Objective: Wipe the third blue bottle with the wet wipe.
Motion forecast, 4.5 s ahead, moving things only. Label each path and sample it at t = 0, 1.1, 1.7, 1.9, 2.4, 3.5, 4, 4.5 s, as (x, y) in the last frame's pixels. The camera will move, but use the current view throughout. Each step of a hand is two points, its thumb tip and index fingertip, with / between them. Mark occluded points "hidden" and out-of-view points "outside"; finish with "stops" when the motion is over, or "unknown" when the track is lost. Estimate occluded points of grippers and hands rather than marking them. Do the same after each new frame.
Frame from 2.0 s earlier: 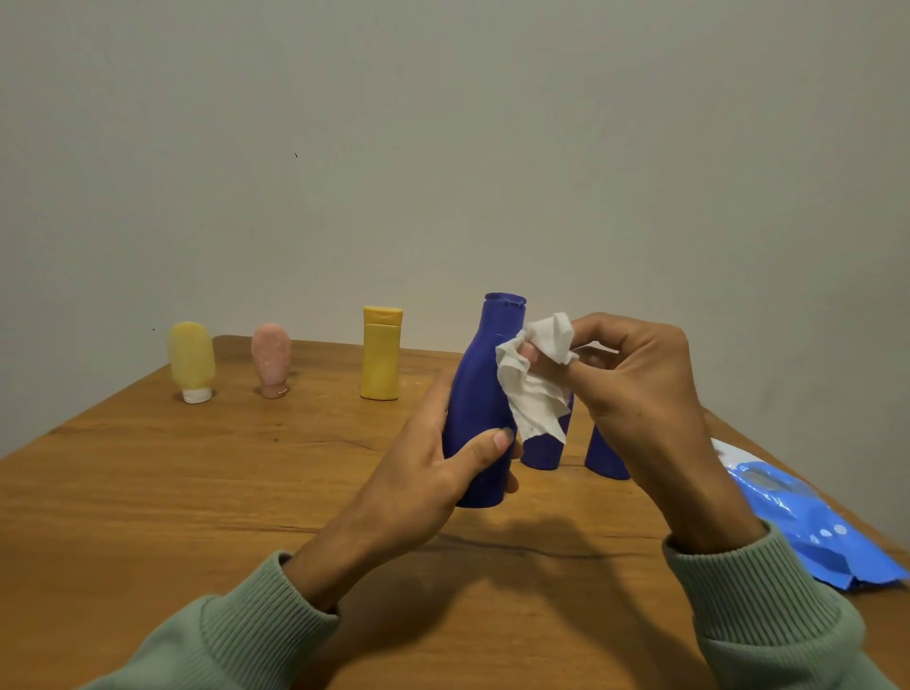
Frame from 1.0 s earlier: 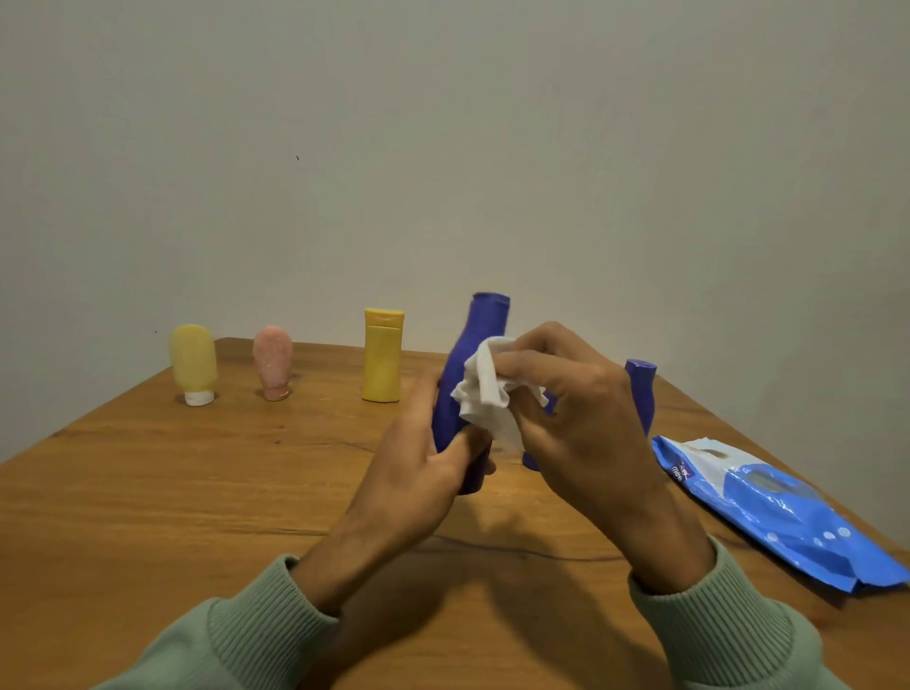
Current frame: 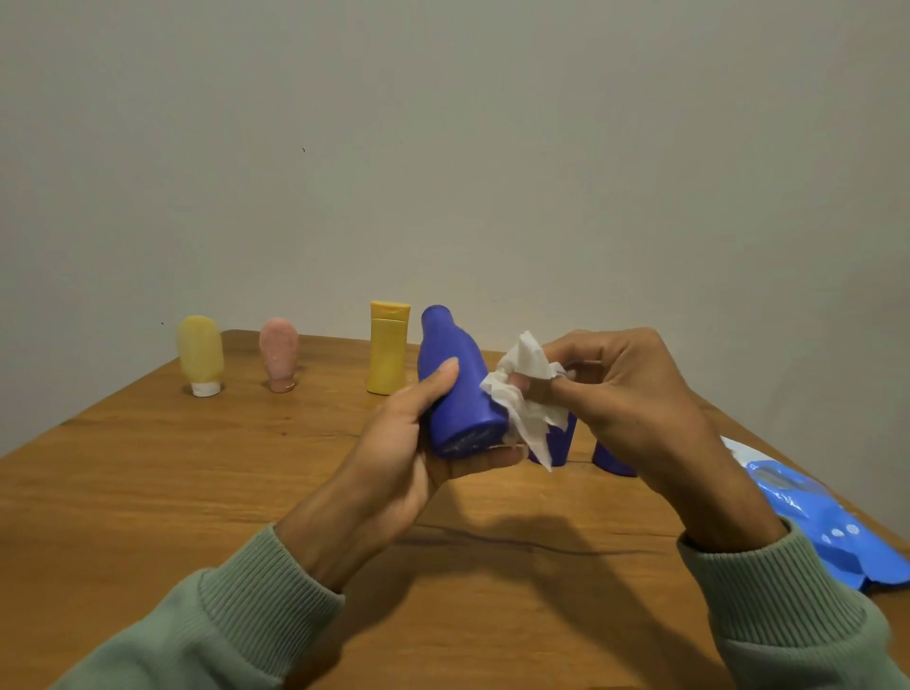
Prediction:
blue plastic bottle: (458, 384) (426, 391) (423, 391) (426, 397) (425, 394) (429, 404) (416, 387) (429, 405)
white wet wipe: (528, 396) (455, 422) (442, 433) (479, 415) (484, 409) (481, 415) (445, 435) (478, 420)
left hand: (468, 366)/(495, 370) (447, 362)/(467, 375) (443, 364)/(464, 382) (441, 369)/(456, 386) (438, 363)/(457, 383) (450, 374)/(464, 393) (453, 385)/(470, 403) (457, 380)/(467, 399)
right hand: (520, 376)/(512, 364) (456, 411)/(452, 388) (445, 423)/(433, 398) (483, 394)/(471, 371) (484, 389)/(479, 360) (484, 396)/(477, 375) (440, 436)/(445, 409) (469, 416)/(475, 392)

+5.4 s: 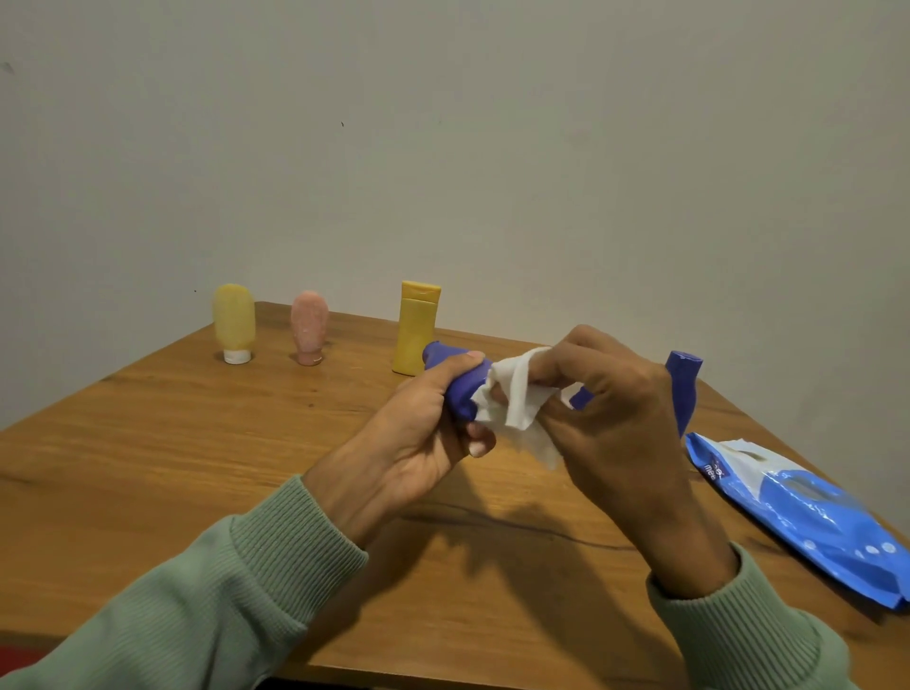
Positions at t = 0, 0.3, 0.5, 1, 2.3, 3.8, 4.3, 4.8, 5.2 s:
blue plastic bottle: (461, 383) (465, 382) (460, 383) (476, 376) (512, 385) (509, 397) (501, 405) (502, 404) (515, 404)
white wet wipe: (516, 398) (529, 390) (513, 400) (585, 369) (581, 385) (629, 354) (567, 396) (570, 404) (632, 382)
left hand: (487, 357)/(496, 379) (487, 358)/(496, 379) (489, 361)/(502, 380) (494, 351)/(499, 373) (543, 433)/(539, 373) (508, 426)/(529, 370) (504, 427)/(527, 372) (506, 428)/(529, 376) (506, 432)/(531, 381)
right hand: (510, 395)/(523, 372) (527, 383)/(539, 364) (508, 397)/(518, 375) (575, 350)/(580, 327) (568, 371)/(563, 344) (617, 338)/(603, 315) (543, 373)/(546, 350) (552, 386)/(550, 370) (618, 366)/(612, 349)

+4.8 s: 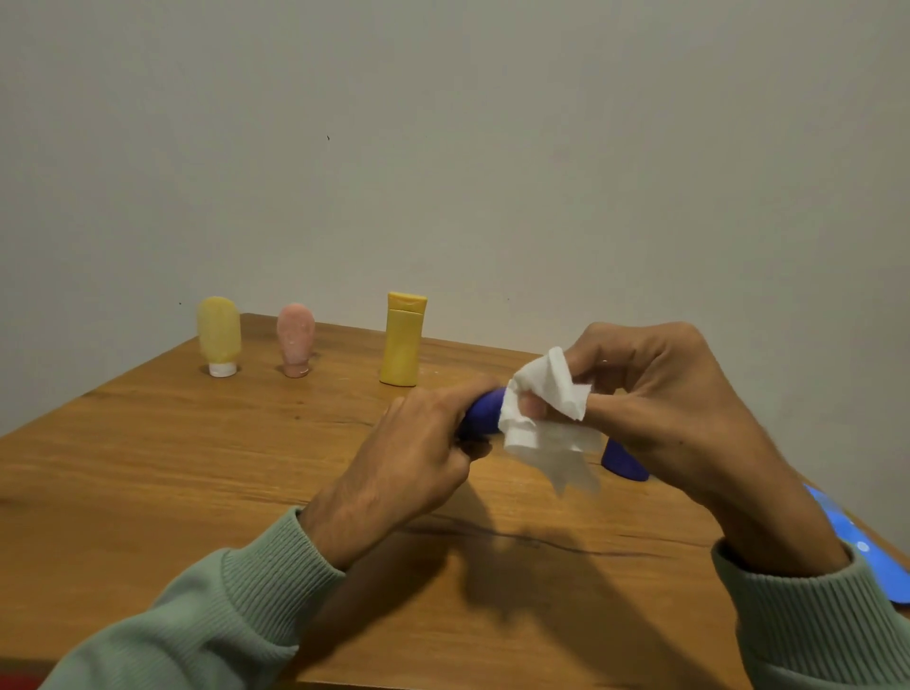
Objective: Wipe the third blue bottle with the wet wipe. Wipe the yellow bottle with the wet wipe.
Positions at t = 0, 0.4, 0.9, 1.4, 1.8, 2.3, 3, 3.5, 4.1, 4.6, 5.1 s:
blue plastic bottle: (485, 414) (498, 415) (482, 425) (503, 420) (497, 403) (494, 410) (518, 374) (515, 391) (506, 390) (499, 388) (495, 354)
white wet wipe: (547, 414) (605, 391) (535, 435) (566, 422) (578, 381) (552, 407) (548, 429) (531, 448) (528, 455) (514, 455) (425, 420)
left hand: (489, 438)/(511, 386) (490, 441)/(513, 391) (481, 424)/(503, 387) (482, 433)/(509, 389) (489, 434)/(510, 379) (496, 443)/(515, 383) (524, 412)/(519, 356) (518, 417)/(509, 375) (509, 417)/(502, 380) (488, 429)/(490, 376) (385, 369)/(377, 353)
right hand: (530, 396)/(528, 380) (591, 377)/(586, 360) (513, 423)/(496, 399) (546, 386)/(550, 397) (565, 363)/(548, 354) (535, 393)/(530, 378) (533, 412)/(536, 405) (520, 426)/(515, 420) (519, 436)/(513, 424) (504, 436)/(498, 428) (423, 401)/(415, 392)

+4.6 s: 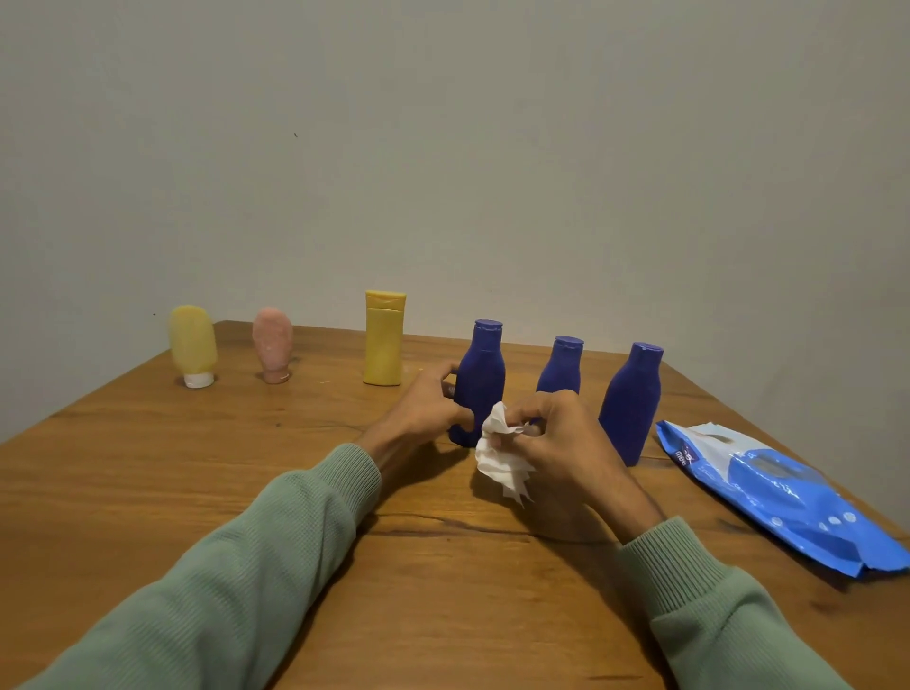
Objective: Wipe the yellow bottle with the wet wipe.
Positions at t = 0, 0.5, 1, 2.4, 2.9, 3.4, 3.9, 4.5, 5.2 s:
blue plastic bottle: (479, 383) (469, 353) stops
white wet wipe: (502, 450) (408, 420) (386, 406) (458, 397) (435, 431) (425, 429) (445, 420) (447, 437) (472, 408)
tall yellow bottle: (384, 337) (384, 337) (383, 335) (401, 357) (427, 374) (432, 378) (447, 389) (428, 382) (437, 396)
left hand: (475, 425)/(475, 370) (367, 369)/(358, 354) (404, 370)/(376, 334) (369, 329)/(435, 343) (373, 338)/(463, 364) (376, 346)/(476, 386) (386, 352)/(484, 381) (368, 343)/(467, 368) (386, 347)/(489, 386)
right hand: (490, 431)/(484, 423) (405, 400)/(397, 391) (392, 388)/(379, 384) (459, 387)/(450, 355) (429, 421)/(420, 392) (417, 441)/(410, 403) (435, 416)/(429, 387) (439, 441)/(430, 412) (461, 401)/(450, 379)

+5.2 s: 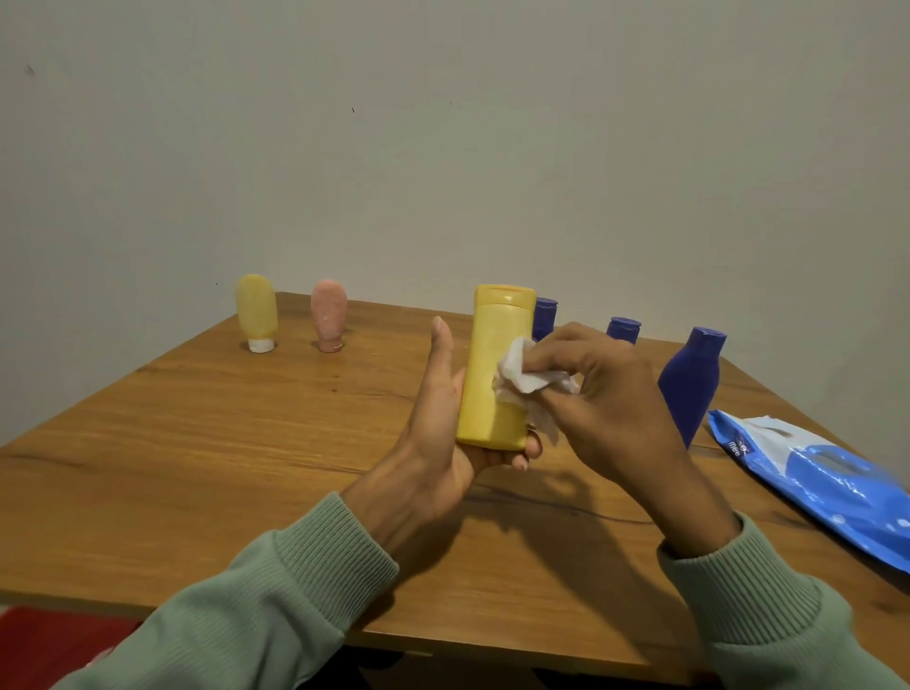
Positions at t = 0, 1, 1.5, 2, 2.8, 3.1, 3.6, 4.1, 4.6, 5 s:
white wet wipe: (529, 381) (531, 381) (571, 340) (576, 337) (589, 337) (589, 338) (560, 361) (559, 355) (580, 345) (508, 369)
tall yellow bottle: (496, 367) (532, 386) (543, 398) (540, 394) (542, 391) (534, 376) (529, 381) (538, 392) (544, 398) (529, 383)
left hand: (448, 319)/(544, 362) (488, 343)/(571, 393) (516, 364)/(572, 417) (505, 355)/(566, 402) (514, 359)/(569, 420) (498, 353)/(559, 400) (479, 337)/(575, 386) (488, 348)/(568, 398) (500, 357)/(570, 408) (482, 341)/(572, 392)
right hand: (518, 375)/(508, 352) (524, 370)/(514, 345) (560, 335)/(562, 310) (578, 326)/(577, 305) (589, 316)/(595, 289) (589, 316)/(594, 297) (559, 341)/(552, 322) (555, 342)/(549, 319) (576, 328)/(579, 309) (507, 384)/(496, 353)

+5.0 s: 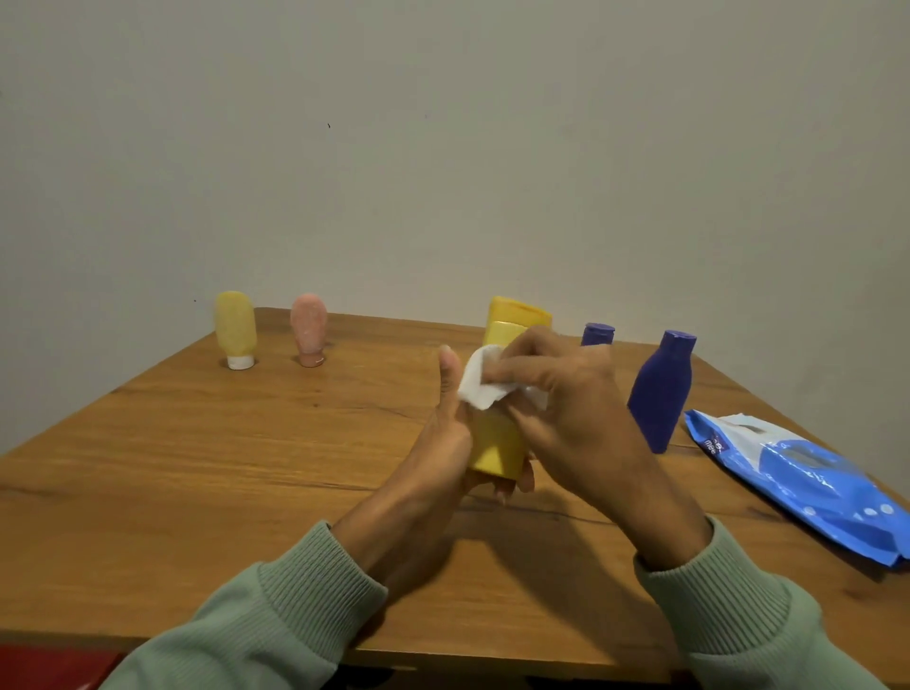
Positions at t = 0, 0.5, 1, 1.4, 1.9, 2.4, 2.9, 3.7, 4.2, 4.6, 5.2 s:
white wet wipe: (485, 377) (543, 354) (511, 392) (488, 406) (512, 379) (511, 396) (535, 361) (554, 342) (500, 422) (506, 402) (539, 350)
tall yellow bottle: (506, 390) (512, 397) (491, 373) (498, 373) (510, 383) (501, 380) (521, 396) (517, 392) (469, 351) (483, 358) (527, 400)
left hand: (458, 351)/(548, 398) (460, 350)/(551, 402) (441, 344)/(533, 369) (446, 347)/(534, 380) (460, 350)/(550, 375) (450, 344)/(541, 372) (473, 359)/(555, 399) (463, 357)/(548, 389) (422, 340)/(498, 346) (433, 342)/(514, 357) (494, 374)/(566, 414)
right hand: (485, 392)/(473, 362) (539, 343)/(531, 328) (502, 383)/(496, 365) (484, 402)/(473, 381) (507, 364)/(501, 344) (510, 377)/(499, 366) (534, 345)/(527, 326) (557, 324)/(556, 308) (501, 419)/(485, 412) (504, 387)/(491, 374) (544, 334)/(542, 317)

